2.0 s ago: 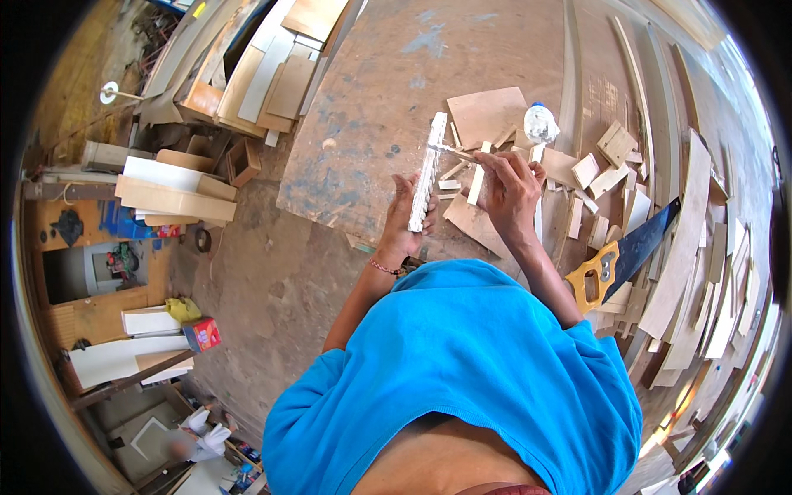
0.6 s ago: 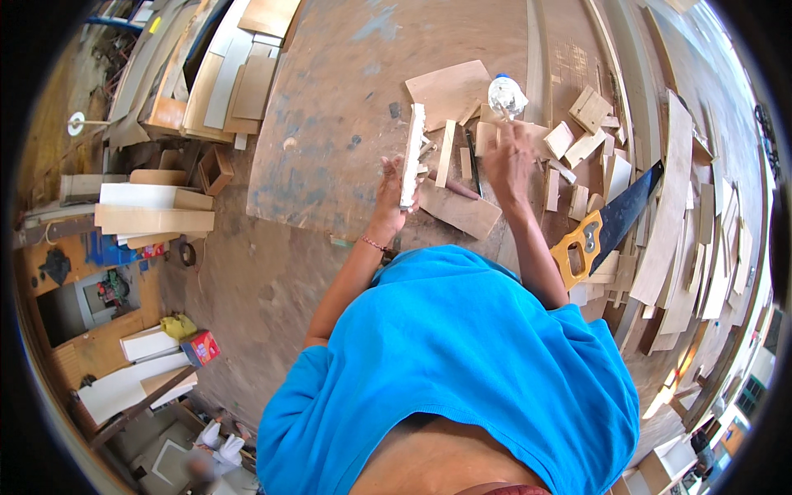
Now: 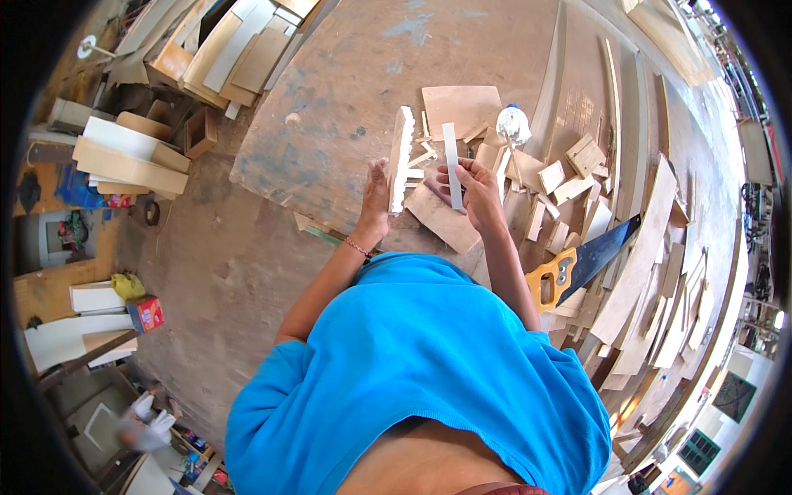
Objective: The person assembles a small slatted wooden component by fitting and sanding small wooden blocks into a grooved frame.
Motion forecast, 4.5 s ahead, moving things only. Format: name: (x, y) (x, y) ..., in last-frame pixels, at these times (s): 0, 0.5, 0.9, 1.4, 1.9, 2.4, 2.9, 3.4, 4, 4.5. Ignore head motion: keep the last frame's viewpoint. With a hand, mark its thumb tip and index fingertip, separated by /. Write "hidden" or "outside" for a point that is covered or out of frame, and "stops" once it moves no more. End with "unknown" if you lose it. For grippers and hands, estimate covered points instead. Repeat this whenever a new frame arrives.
slatted wooden panel: (400, 160) (386, 147) (358, 138) (367, 140) (357, 158) (385, 198) (397, 177) (401, 183) stops
flat wooden strip: (453, 166) (437, 154) (411, 153) (439, 174) (455, 168) (467, 126) (467, 147) (442, 161) (436, 163) (433, 163)
left hand: (371, 160)/(388, 160) (358, 159)/(380, 146) (334, 165)/(364, 150) (329, 160)/(376, 139) (332, 134)/(382, 114) (340, 167)/(403, 171) (355, 167)/(397, 159) (363, 167)/(399, 160) stops
right hand: (459, 164)/(449, 162) (441, 167)/(437, 151) (414, 184)/(412, 170) (447, 177)/(427, 161) (454, 181)/(441, 163) (474, 130)/(445, 123) (470, 149)/(464, 131) (451, 164)/(443, 148) (441, 165)/(433, 153) (433, 166)/(427, 154)

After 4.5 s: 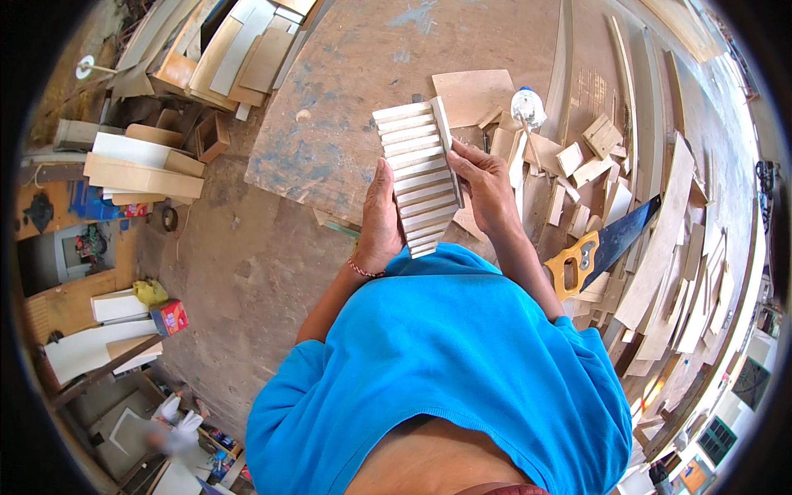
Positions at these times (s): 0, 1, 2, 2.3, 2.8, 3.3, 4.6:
slatted wooden panel: (416, 173) (413, 172) (351, 147) (356, 141) (367, 146) (378, 142) (361, 141)
flat wooden strip: (448, 151) (436, 137) (372, 155) (373, 154) (372, 156) (382, 153) (374, 151)
left hand: (379, 161)/(418, 152) (372, 168)/(394, 149) (355, 127)/(355, 139) (370, 123)/(358, 130) (377, 132)/(367, 132) (310, 100)/(309, 95) (342, 156)/(328, 148)
right hand: (449, 154)/(442, 142) (438, 139)/(429, 121) (371, 156)/(372, 153) (376, 152)/(379, 154) (417, 141)/(415, 118) (416, 138)/(408, 125) (412, 142)/(404, 126)

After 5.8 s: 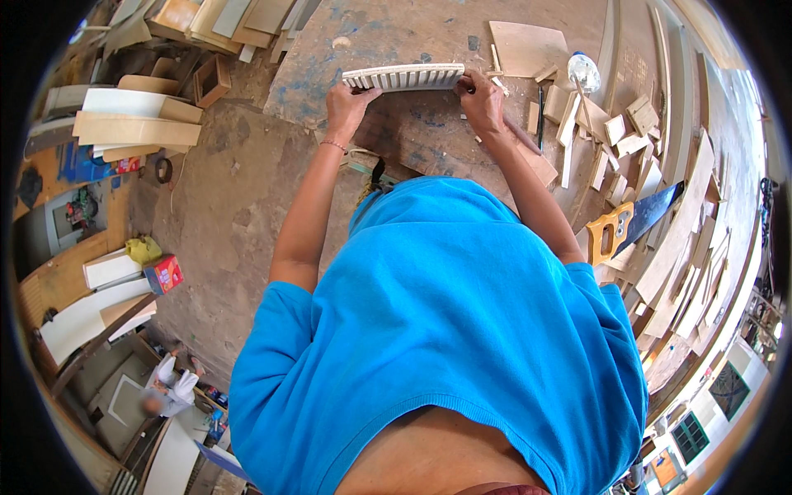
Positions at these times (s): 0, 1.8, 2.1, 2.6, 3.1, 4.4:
slatted wooden panel: (403, 78) (403, 83) (406, 83) (408, 91) (409, 93) (417, 69)
left hand: (376, 91)/(371, 86) (374, 91)/(368, 76) (370, 80)/(369, 78) (377, 86)/(372, 87) (378, 94)/(371, 93) (393, 84)/(391, 73)
right hand: (463, 88)/(461, 72) (455, 93)/(457, 76) (445, 84)/(461, 83) (455, 85)/(467, 90) (455, 88)/(468, 92) (481, 80)/(477, 86)

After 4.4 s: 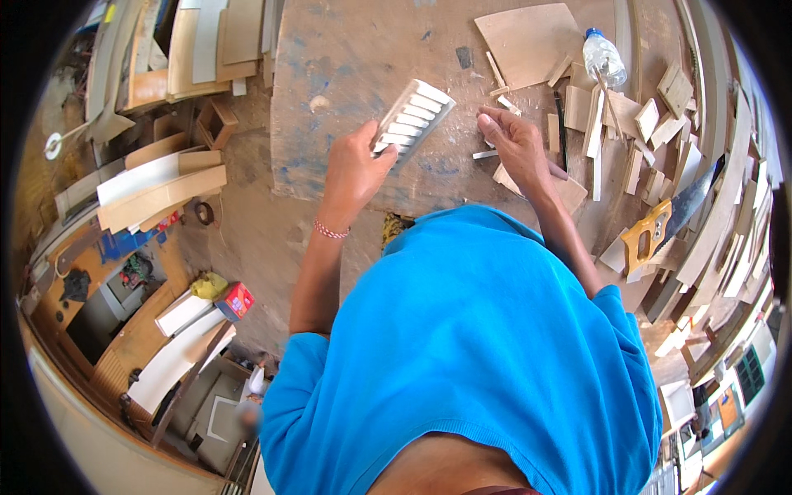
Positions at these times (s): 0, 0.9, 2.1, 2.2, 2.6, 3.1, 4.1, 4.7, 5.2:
slatted wooden panel: (408, 121) (433, 177) (391, 157) (385, 157) (398, 139) (419, 147) (422, 141) (412, 247) (425, 367)
flat wooden strip: (427, 131) (460, 156) (372, 119) (363, 124) (366, 103) (380, 120) (388, 114) (395, 222) (437, 392)
left hand: (389, 150)/(382, 137) (433, 189)/(420, 173) (372, 160)/(380, 141) (369, 158)/(378, 139) (315, 173)/(350, 141) (324, 155)/(340, 142) (330, 153)/(343, 142) (319, 262)/(273, 224) (348, 357)/(333, 377)
right hand: (483, 117)/(481, 112) (453, 149)/(445, 126) (494, 171)/(456, 139) (500, 184)/(455, 139) (503, 147)/(476, 106) (508, 96)/(481, 100) (470, 82)/(458, 91) (497, 228)/(487, 149) (549, 339)/(530, 384)

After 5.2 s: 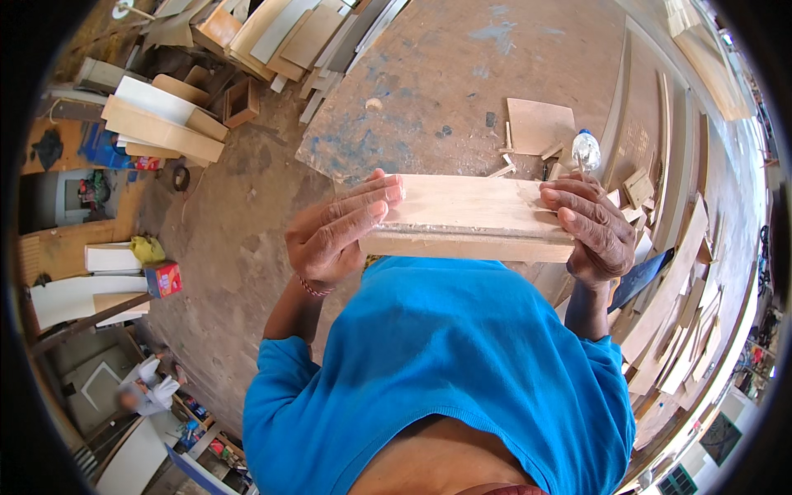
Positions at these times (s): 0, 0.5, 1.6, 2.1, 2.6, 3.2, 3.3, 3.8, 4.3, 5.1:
slatted wooden panel: (470, 204) (460, 212) (461, 190) (456, 188) (456, 194) (456, 187) (455, 187) (453, 191) (453, 191) (463, 103)
flat wooden strip: (467, 247) (462, 249) (452, 152) (445, 152) (441, 163) (443, 156) (443, 157) (442, 162) (442, 162) (425, 96)
left hand: (381, 212)/(385, 192) (377, 236)/(357, 204) (394, 170)/(384, 143) (392, 169)/(385, 153) (399, 179)/(403, 164) (394, 169)/(398, 160) (388, 161)/(395, 162) (384, 158)/(393, 164) (385, 161)/(393, 165) (405, 145)/(410, 138)
right hand: (551, 228)/(555, 207) (570, 228)/(578, 216) (522, 167)/(519, 146) (510, 159)/(503, 152) (499, 163)/(491, 155) (497, 152)/(503, 177) (496, 151)/(510, 183) (490, 154)/(507, 182) (491, 154)/(498, 179) (474, 119)/(468, 102)

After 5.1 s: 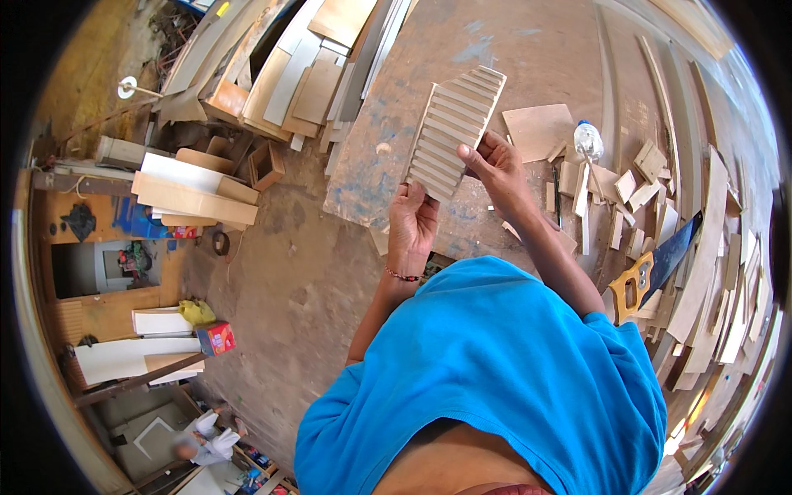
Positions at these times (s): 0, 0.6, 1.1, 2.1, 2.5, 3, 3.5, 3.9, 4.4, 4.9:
slatted wooden panel: (453, 131) (449, 143) (447, 150) (463, 168) (465, 168) (466, 169) (466, 167) (464, 160) (462, 140) (461, 143)
flat wooden strip: (418, 134) (419, 160) (417, 168) (424, 197) (425, 197) (426, 198) (426, 193) (424, 185) (425, 158) (427, 158)
left hand: (413, 181)/(416, 174) (413, 163)/(410, 139) (419, 166)/(414, 144) (421, 177)/(415, 151) (425, 177)/(414, 147) (425, 176)/(417, 147) (424, 173)/(402, 129) (418, 160)/(397, 121) (426, 174)/(424, 154) (428, 171)/(427, 155)
right hand: (463, 144)/(457, 129) (463, 157)/(462, 145) (462, 166)/(462, 155) (481, 196)/(470, 167) (481, 196)/(470, 164) (483, 198)/(473, 171) (484, 194)/(473, 166) (482, 186)/(471, 158) (479, 149)/(468, 136) (476, 143)/(466, 136)

